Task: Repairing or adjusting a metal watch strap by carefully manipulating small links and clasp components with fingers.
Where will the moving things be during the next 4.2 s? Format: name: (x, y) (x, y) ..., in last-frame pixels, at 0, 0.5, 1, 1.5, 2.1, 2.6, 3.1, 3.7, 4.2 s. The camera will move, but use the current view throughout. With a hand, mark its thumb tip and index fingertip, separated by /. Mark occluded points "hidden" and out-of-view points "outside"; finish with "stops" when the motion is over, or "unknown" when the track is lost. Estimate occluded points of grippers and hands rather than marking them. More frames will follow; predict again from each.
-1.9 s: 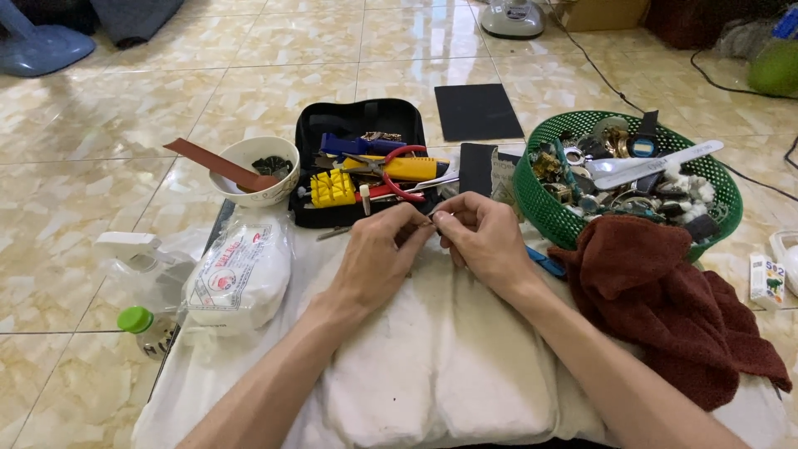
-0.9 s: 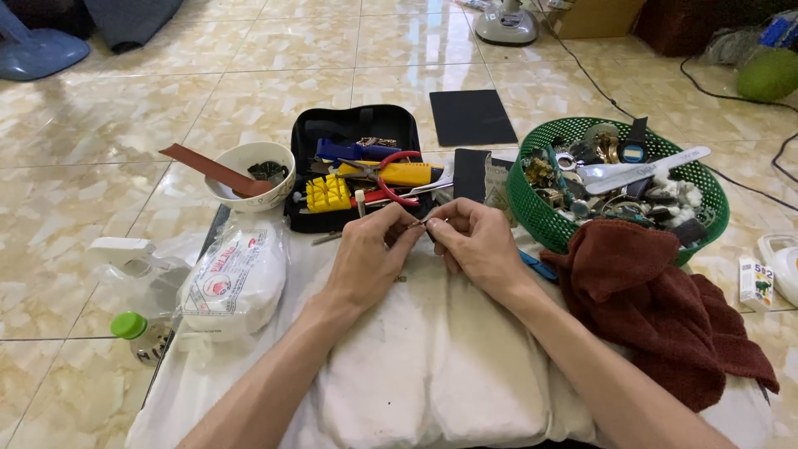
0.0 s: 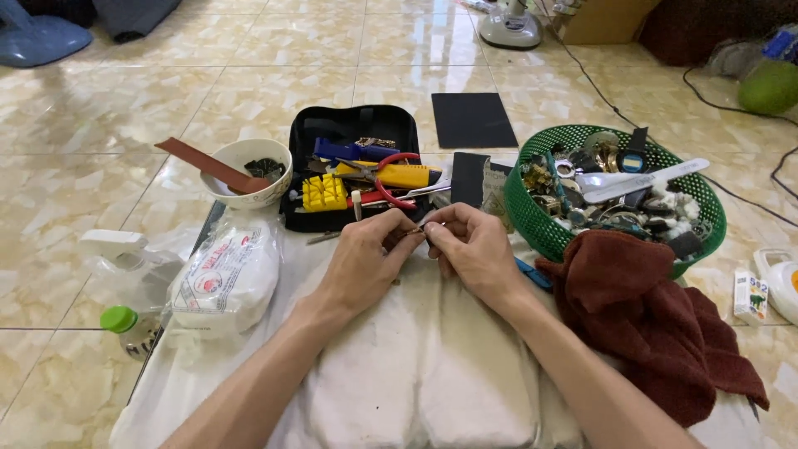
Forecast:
left hand: (417, 239)/(417, 238) (413, 241)/(415, 243) (419, 247)/(423, 245) (421, 241)/(423, 242) (418, 239)/(420, 242) (421, 238)/(425, 237) (415, 237)/(419, 232) (408, 227)/(420, 210) (408, 225)/(421, 223)

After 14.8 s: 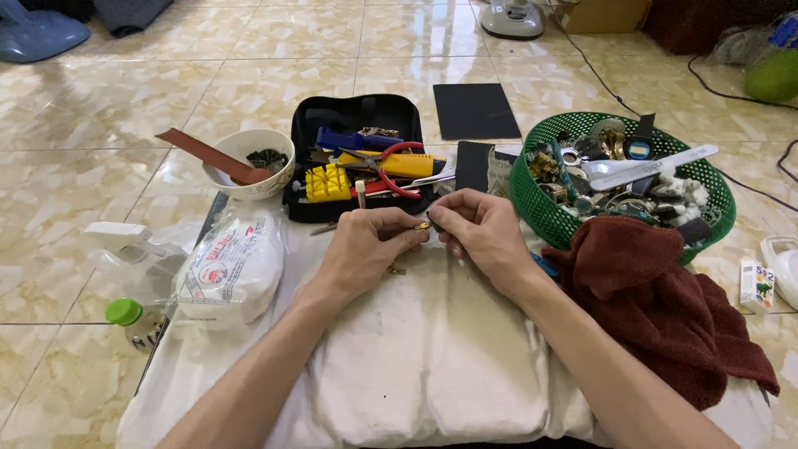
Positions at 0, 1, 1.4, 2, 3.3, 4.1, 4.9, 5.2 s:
left hand: (422, 239)/(428, 227) (422, 230)/(427, 224) (419, 219)/(419, 215) (419, 222)/(419, 216) (422, 232)/(420, 232) (418, 229)/(420, 228) (420, 226)/(420, 224) (415, 219)/(415, 216)

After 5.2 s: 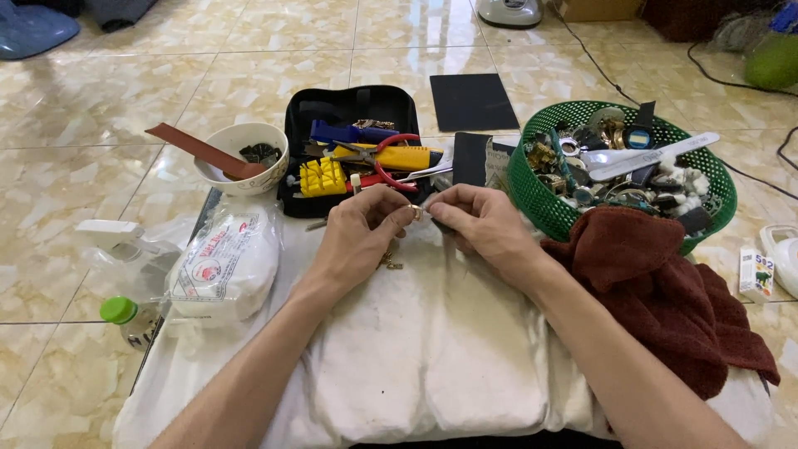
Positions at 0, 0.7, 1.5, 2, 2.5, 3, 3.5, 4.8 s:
left hand: (411, 212)/(412, 209) (414, 214)/(412, 215) (417, 222)/(415, 222) (416, 222)/(414, 220) (416, 219)/(414, 218) (418, 221)/(415, 219) (418, 227)/(414, 225) (425, 238)/(420, 209)

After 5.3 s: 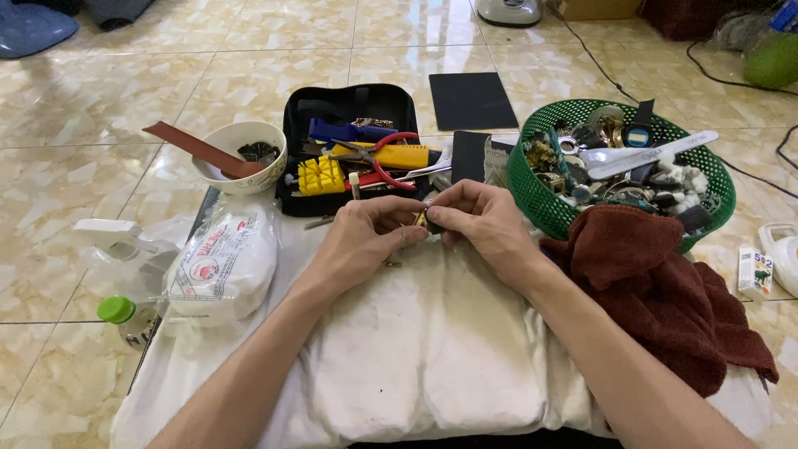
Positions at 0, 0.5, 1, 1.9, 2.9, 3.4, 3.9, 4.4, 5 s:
small black sandpaper piece: (433, 224) (428, 215) (427, 216) (429, 221) (438, 219) (440, 205) (424, 214) stops
right hand: (427, 214)/(431, 204) (431, 212)/(429, 200) (431, 215)/(428, 203) (427, 215)/(445, 200) (441, 223)/(438, 214) (449, 206)/(441, 197) (428, 215)/(426, 205) stops

